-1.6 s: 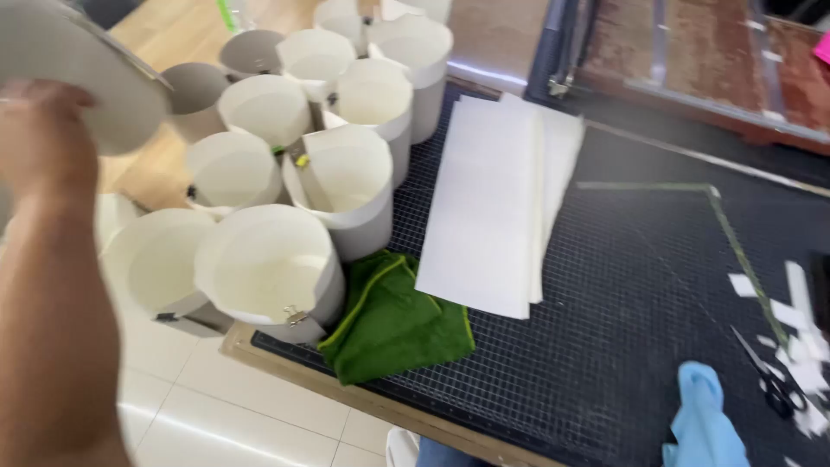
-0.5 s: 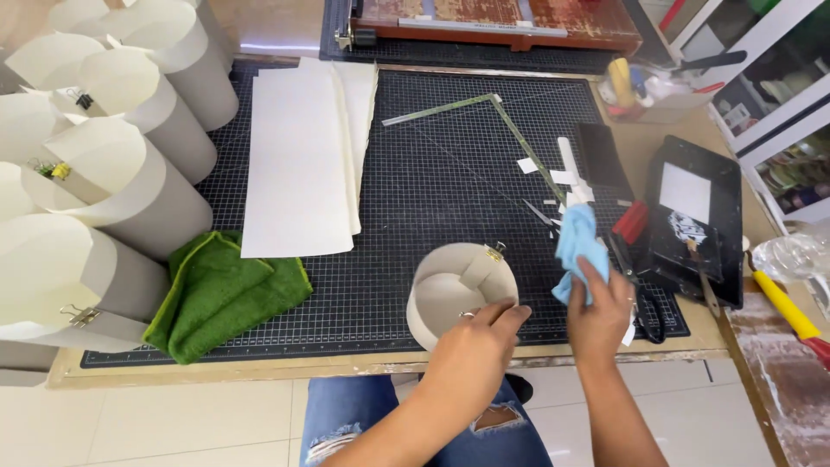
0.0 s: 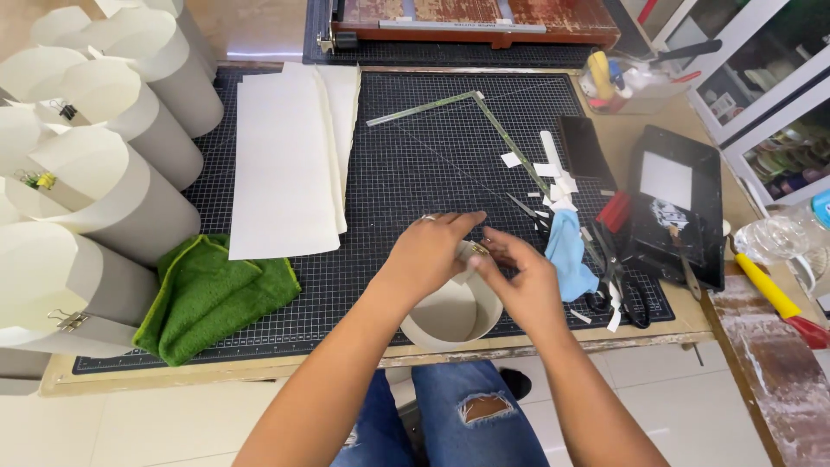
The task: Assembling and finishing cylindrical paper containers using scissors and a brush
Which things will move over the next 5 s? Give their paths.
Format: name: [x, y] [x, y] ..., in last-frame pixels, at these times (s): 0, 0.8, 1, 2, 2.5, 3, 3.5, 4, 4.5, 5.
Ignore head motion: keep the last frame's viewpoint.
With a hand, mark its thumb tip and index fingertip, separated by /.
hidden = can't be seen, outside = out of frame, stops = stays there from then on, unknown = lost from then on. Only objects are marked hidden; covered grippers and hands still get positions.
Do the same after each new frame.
short gray cardboard cylinder container: [451, 301] [449, 303] [447, 304] [433, 306] [429, 303] [386, 299] [387, 292] stops
small metal binder clip: [477, 249] [510, 208] [518, 198] [499, 224] [492, 233] stops
gray cardboard strip: hidden hidden hidden [424, 265] [422, 260] [360, 230] [516, 285] [516, 291] [504, 285] [500, 282]
left hand: [463, 265]/[481, 216] [447, 258]/[453, 227] [446, 258]/[455, 240] [420, 259]/[430, 242] [420, 261]/[436, 248] [356, 212]/[375, 208] [531, 247]/[543, 226] [514, 308]/[508, 228] [504, 297]/[505, 269] [508, 296]/[504, 267]
right hand: [473, 262]/[485, 230] [460, 238]/[459, 227] [512, 204]/[519, 189] [433, 243]/[436, 254] [431, 258]/[434, 263] [394, 251]/[399, 246] [534, 271]/[543, 246] [522, 285]/[520, 279] [505, 287]/[508, 267] [508, 280]/[507, 265]

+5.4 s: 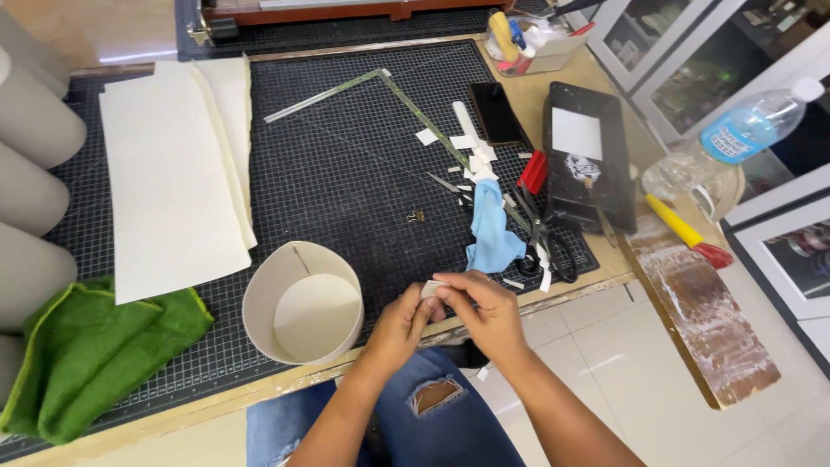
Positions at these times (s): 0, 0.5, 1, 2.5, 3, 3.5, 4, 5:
gray cardboard strip: [432, 291] [430, 318] [424, 283] [492, 292] [495, 263] [493, 244] [484, 239] [428, 224]
large black-handled scissors: [538, 232] [536, 233] [562, 290] [493, 324] [495, 306] [493, 294] [492, 287] [526, 238]
left hand: [437, 302]/[442, 300] [432, 305]/[444, 299] [427, 267]/[437, 266] [448, 302]/[472, 294] [456, 285]/[473, 288] [454, 279]/[468, 285] [451, 273]/[464, 277] [481, 213]/[467, 182]
right hand: [440, 290]/[436, 279] [525, 262]/[554, 249] [568, 314]/[570, 298] [487, 365]/[489, 368] [495, 342]/[484, 347] [490, 324]/[483, 336] [480, 315]/[488, 330] [521, 265]/[547, 254]

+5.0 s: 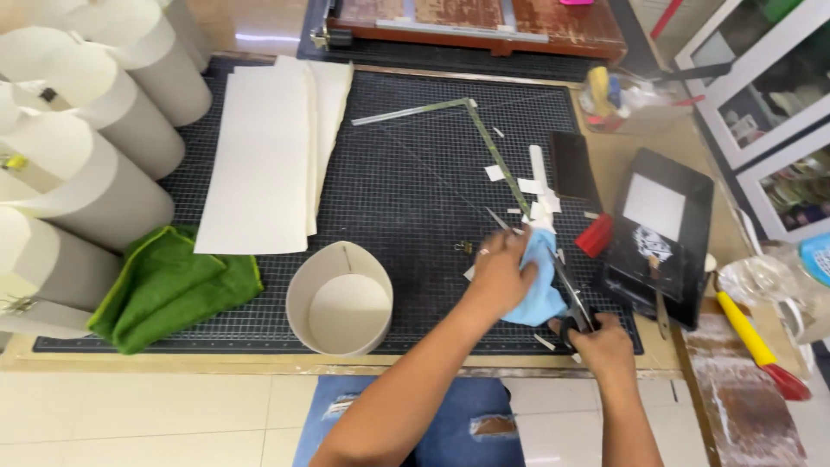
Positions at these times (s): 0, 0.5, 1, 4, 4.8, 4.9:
short gray cardboard cylinder container: [340, 298] [340, 298] [380, 357] [425, 289] [430, 263] [419, 259]
large black-handled scissors: [573, 301] [565, 274] stops
wooden glue brush: [659, 300] [659, 300] [659, 300] [696, 229] [708, 258] [726, 266]
left hand: [533, 264]/[527, 229] [317, 303]/[282, 251] [339, 327]/[353, 282] [399, 319]/[385, 252] [390, 344]/[350, 223] [373, 350]/[328, 223]
right hand: [560, 326]/[592, 323] [559, 293]/[577, 277] [380, 301]/[382, 297] [702, 226]/[697, 226] [722, 257]/[719, 258] [751, 273]/[739, 270]

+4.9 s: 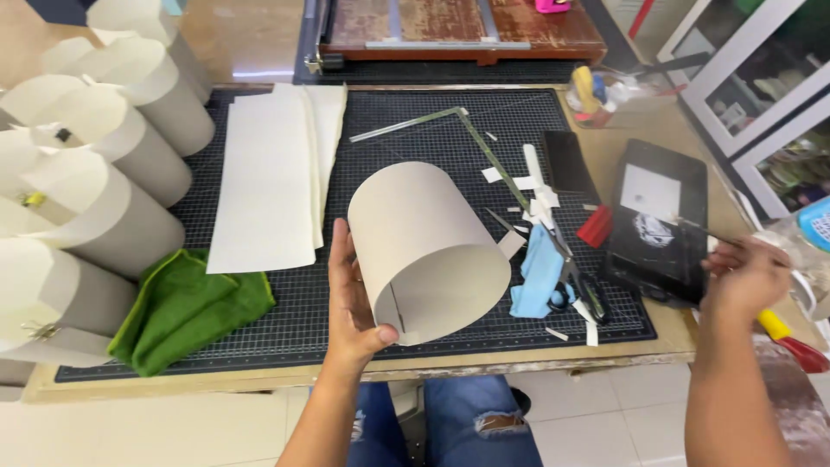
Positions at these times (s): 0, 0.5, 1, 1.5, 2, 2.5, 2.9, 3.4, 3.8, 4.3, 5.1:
short gray cardboard cylinder container: [425, 253] [406, 259] [395, 278] [395, 287] [396, 293] [397, 282] [389, 273] [402, 264] [412, 260] [395, 265] [389, 305]
wooden glue brush: [726, 241] [505, 372] [446, 362] [447, 355] [441, 349] [773, 279] [690, 227] [700, 219] [690, 231] [727, 262] [436, 344]
left hand: [390, 337]/[336, 226] [382, 366]/[304, 241] [373, 393]/[293, 256] [386, 387]/[303, 262] [395, 371]/[325, 258] [381, 335]/[326, 257] [365, 319]/[322, 246] [380, 303]/[339, 235] [393, 305]/[349, 230] [381, 309]/[324, 233] [390, 365]/[334, 260]
right hand: [751, 244]/[739, 243] [546, 405]/[532, 373] [447, 374]/[438, 357] [448, 368]/[447, 362] [440, 362]/[444, 358] [768, 270]/[764, 266] [708, 219]/[704, 220] [722, 206]/[714, 210] [708, 225]/[702, 230] [783, 286]/[762, 281] [434, 346]/[434, 341]

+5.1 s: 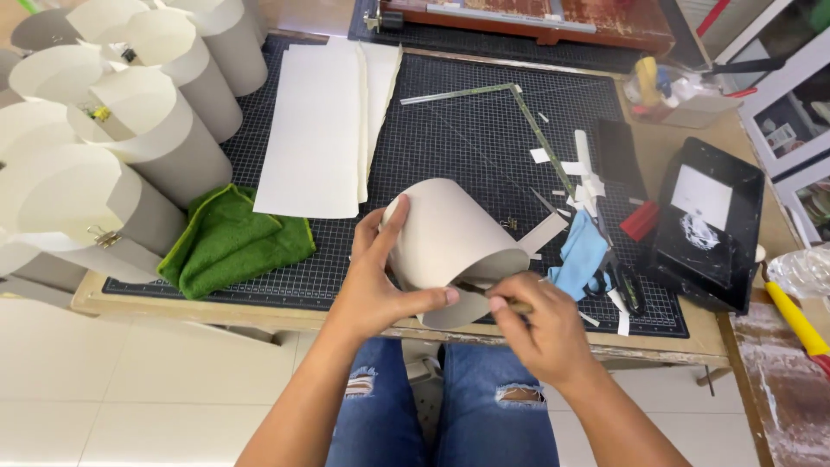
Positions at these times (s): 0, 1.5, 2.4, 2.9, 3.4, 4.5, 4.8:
short gray cardboard cylinder container: [454, 249] [447, 272] stops
wooden glue brush: [490, 296] [494, 324] [491, 308] [475, 298] [473, 286] [495, 316] [469, 300]
left hand: [452, 304]/[401, 201] [452, 294]/[418, 217] [450, 299]/[421, 218] stops
right hand: [488, 297]/[487, 293] [491, 317]/[490, 318] [489, 303]/[486, 310] [479, 303]/[476, 303] [462, 288]/[465, 280] [495, 316]/[492, 323] [468, 308]/[468, 310]

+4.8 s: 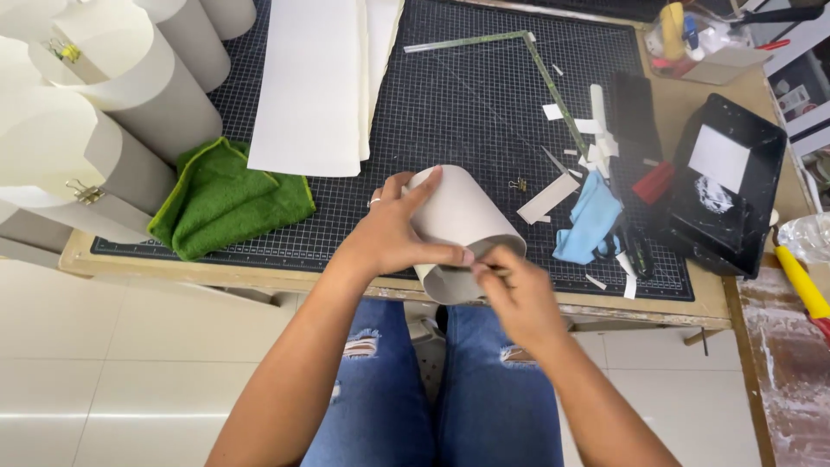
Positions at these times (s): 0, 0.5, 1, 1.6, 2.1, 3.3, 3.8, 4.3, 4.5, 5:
short gray cardboard cylinder container: [464, 232] [468, 232] [466, 230] [456, 229] [462, 235] [468, 234] [490, 207] [476, 202] [473, 207] [473, 209]
wooden glue brush: [482, 266] [495, 279] [485, 260] [474, 257] [481, 268] [573, 305] [764, 197] [799, 204] [709, 259] [508, 252]
left hand: [468, 263]/[437, 175] [465, 266]/[436, 176] [460, 268]/[434, 178] [449, 268]/[422, 179] [453, 278]/[428, 181] [461, 267]/[438, 179] [471, 236]/[442, 154] [459, 239]/[425, 157] [453, 246]/[421, 162] [456, 253]/[422, 165]
right hand: [482, 274]/[481, 276] [500, 271]/[493, 279] [485, 257]/[478, 262] [475, 253]/[466, 254] [483, 273]/[480, 276] [602, 304]/[590, 305] [777, 191]/[774, 194] outside/[821, 205] [816, 281]/[777, 277] [511, 252]/[500, 254]

